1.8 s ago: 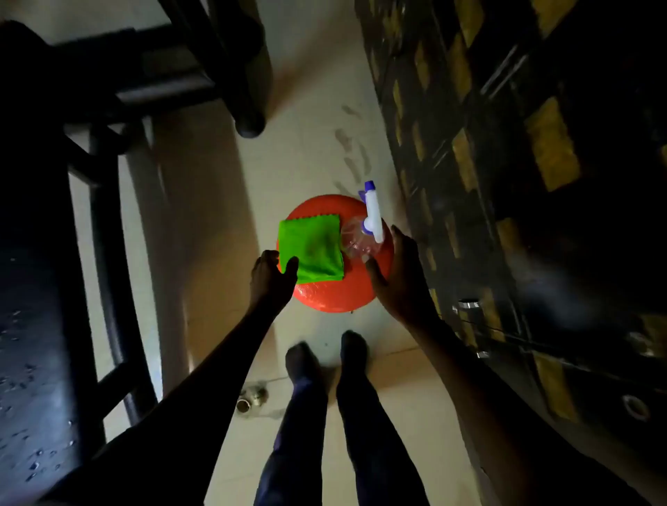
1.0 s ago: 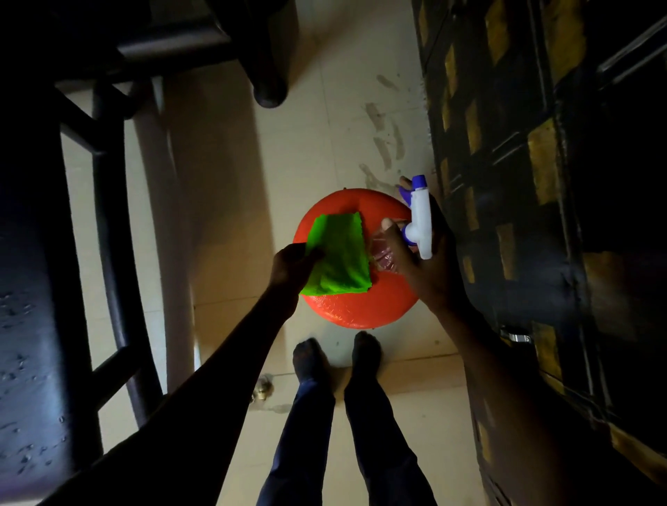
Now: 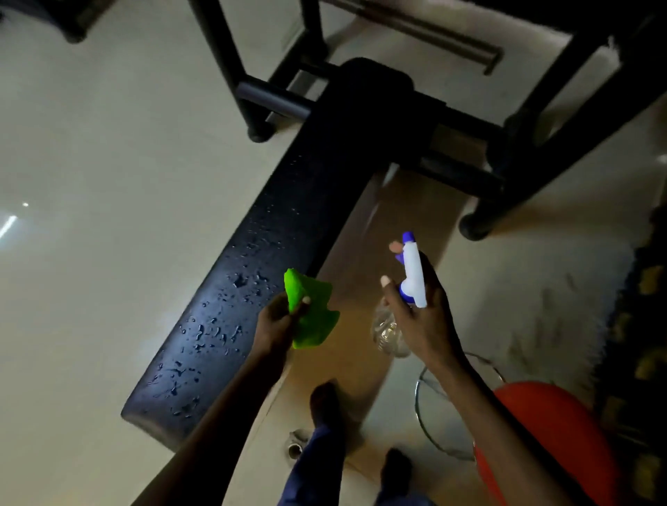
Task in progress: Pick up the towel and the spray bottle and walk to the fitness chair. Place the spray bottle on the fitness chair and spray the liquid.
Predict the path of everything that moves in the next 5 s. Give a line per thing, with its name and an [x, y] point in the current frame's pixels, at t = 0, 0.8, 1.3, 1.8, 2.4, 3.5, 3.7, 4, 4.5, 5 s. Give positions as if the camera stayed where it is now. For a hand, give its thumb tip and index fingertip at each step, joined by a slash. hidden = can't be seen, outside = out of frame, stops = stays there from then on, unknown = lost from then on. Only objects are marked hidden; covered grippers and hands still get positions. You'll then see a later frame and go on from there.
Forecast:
green towel: [311, 308] [295, 208] stops
clear spray bottle with white and blue trigger: [401, 304] [335, 206] [336, 232] [324, 251] [271, 324] [312, 367] [331, 338] [351, 308] [337, 194] [319, 163]
left hand: [311, 298]/[307, 298] [282, 214]/[277, 216] [286, 269]/[259, 257] [269, 301]/[237, 290] [219, 385]/[182, 387] [235, 381]/[199, 373] [256, 348]/[225, 335] [275, 318]/[247, 301] [292, 239]/[277, 240] [297, 221]/[297, 236]
right hand: [386, 281]/[395, 248] [310, 195]/[309, 178] [286, 221]/[286, 218] [263, 239]/[275, 237] [206, 324]/[218, 320] [243, 368]/[246, 354] [268, 324]/[276, 317] [292, 288]/[296, 289] [304, 172]/[310, 164] [296, 145]/[300, 132]

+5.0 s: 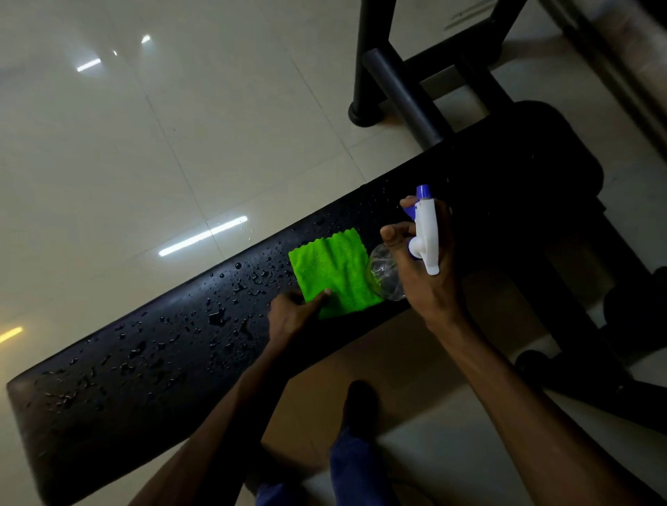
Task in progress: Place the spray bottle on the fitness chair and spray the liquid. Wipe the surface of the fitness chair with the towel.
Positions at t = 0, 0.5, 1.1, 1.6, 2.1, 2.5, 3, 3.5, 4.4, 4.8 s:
green towel: [335, 273] [303, 284] [296, 339] [290, 248] [295, 274] [297, 251] [273, 258] [228, 285] [189, 301] [190, 301]
clear spray bottle with white and blue trigger: [404, 257] [397, 260] [425, 255] stops
left hand: [329, 290]/[318, 308] [292, 284]/[294, 280] [275, 339]/[277, 333] [236, 330]/[240, 326] [210, 336]/[201, 321] [205, 338]/[178, 309] [201, 347]/[177, 318] [181, 358]/[160, 326] [122, 390]/[99, 361] [107, 406]/[79, 378]
right hand: [386, 223]/[406, 203] [374, 236]/[402, 216] [335, 343]/[306, 360] [281, 274]/[274, 247] [273, 285]/[279, 256] [263, 255]/[273, 224] [235, 259]/[244, 236] [192, 293]/[197, 268] [146, 309]/[157, 285] [143, 309]/[156, 281]

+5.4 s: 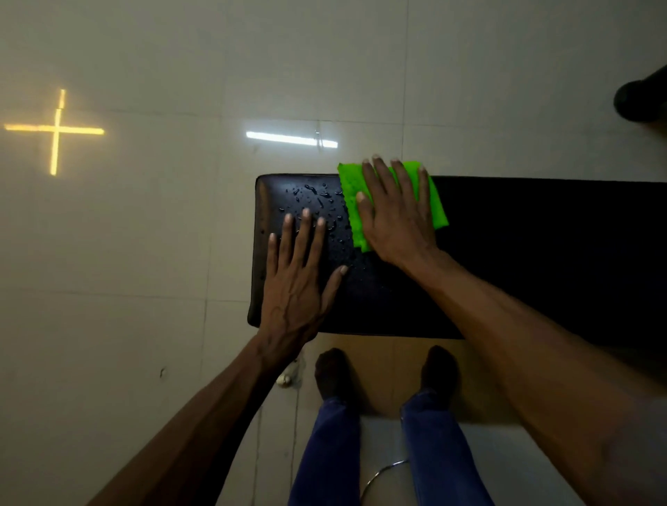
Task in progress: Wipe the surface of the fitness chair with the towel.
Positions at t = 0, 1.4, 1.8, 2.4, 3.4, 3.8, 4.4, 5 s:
green towel: [391, 204] [346, 200] [324, 207] [297, 218] [286, 249] [282, 298] [313, 289] [284, 276]
left hand: [340, 266]/[314, 222] [303, 299]/[282, 260] [297, 303]/[277, 267] [296, 245]/[282, 208] [311, 249]/[280, 213] [304, 301]/[270, 271] [344, 291]/[321, 253] [300, 268]/[266, 244]
right hand: [363, 195]/[371, 164] [320, 191]/[315, 159] [305, 208]/[293, 177] [354, 202]/[353, 171] [363, 208]/[365, 172] [362, 209]/[365, 174] [389, 213]/[378, 177] [392, 213]/[382, 178]

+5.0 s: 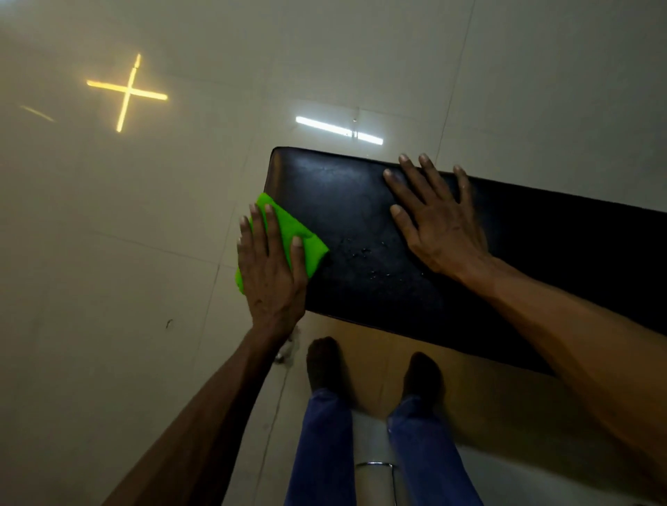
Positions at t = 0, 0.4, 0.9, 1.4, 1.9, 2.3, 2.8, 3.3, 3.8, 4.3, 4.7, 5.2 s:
green towel: [279, 247] [325, 271] [336, 276] [339, 276] [376, 271] [406, 253] [413, 263] [443, 281] [504, 290] [557, 299] [633, 346] [665, 357]
left hand: [295, 243]/[268, 213] [355, 276]/[342, 234] [360, 286]/[349, 244] [281, 260]/[275, 219] [326, 251]/[322, 209] [331, 254]/[329, 212] [337, 261]/[335, 220] [376, 282]/[380, 240] [415, 279]/[421, 237] [459, 275]/[465, 234] [499, 290]/[508, 246] [551, 299]/[556, 256]
right hand: [397, 204]/[395, 167] [398, 205]/[394, 168] [397, 204]/[395, 169] [312, 278]/[317, 237] [351, 261]/[369, 220] [385, 235]/[413, 197] [396, 245]/[422, 207] [430, 259]/[465, 226] [490, 272]/[529, 236] [542, 281]/[584, 244] [622, 328]/[662, 289] [651, 343]/outside

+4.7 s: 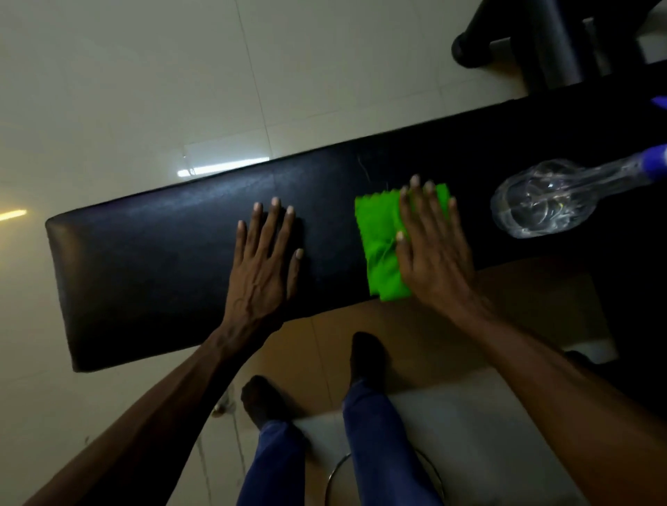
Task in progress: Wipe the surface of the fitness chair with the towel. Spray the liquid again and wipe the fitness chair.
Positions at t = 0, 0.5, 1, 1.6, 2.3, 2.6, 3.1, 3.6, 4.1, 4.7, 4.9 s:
green towel: [407, 242] [431, 239] [438, 225] [419, 208] [422, 212] stops
clear spray bottle with white and blue trigger: [584, 188] [584, 188] [584, 188] [584, 188] [584, 188] [541, 179] [641, 258] outside outside outside outside
left hand: [296, 250]/[286, 211] [338, 236]/[329, 200] [357, 225]/[347, 189] [382, 208]/[374, 173] [468, 210]/[454, 189] [481, 208]/[460, 187] [501, 219]/[482, 192] [530, 213]/[502, 190] [621, 197]/[630, 146] [614, 223]/[636, 162] [618, 220]/[627, 161]
right hand: [404, 231]/[412, 188] [428, 232]/[433, 187] [437, 218]/[441, 177] [431, 227]/[434, 199] [591, 185]/[631, 159] [605, 100]/[620, 72] [603, 132]/[575, 146] [649, 127]/[618, 154] outside outside outside

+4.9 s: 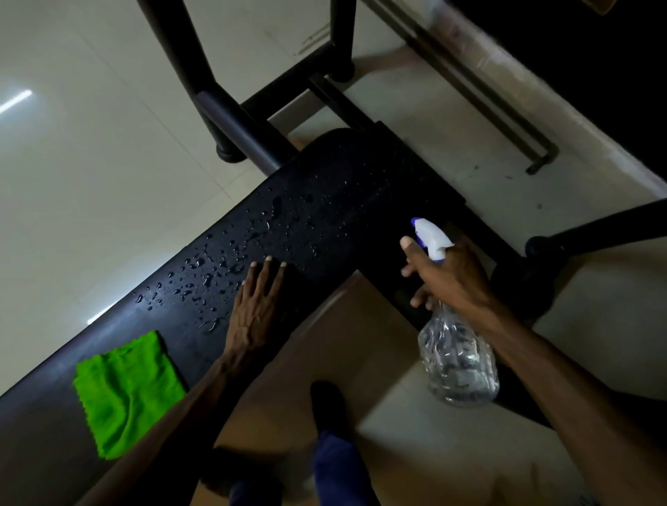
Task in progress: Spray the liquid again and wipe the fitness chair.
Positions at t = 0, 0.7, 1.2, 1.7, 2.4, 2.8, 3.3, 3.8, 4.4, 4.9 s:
green towel: [128, 392] [128, 392] [128, 392] [128, 392] [128, 392] [153, 378] [159, 346] [193, 310] [211, 299] [194, 286]
clear spray bottle with white and blue trigger: [451, 321] [357, 400] [231, 400] outside outside stops
left hand: [299, 307]/[279, 262] [239, 364]/[228, 314] [178, 378]/[157, 345] [39, 500]/[2, 474] outside/[6, 490] [73, 499]/[54, 474] [111, 457]/[93, 434] [147, 388]/[138, 372] [141, 348]/[122, 327] [137, 350]/[110, 328]
right hand: [405, 236]/[408, 229] [274, 335]/[287, 335] [171, 344]/[181, 343] outside outside [156, 382]/[177, 353] [155, 339]/[154, 329] [171, 346]/[180, 342] [174, 323]/[166, 285] [165, 311]/[144, 288]

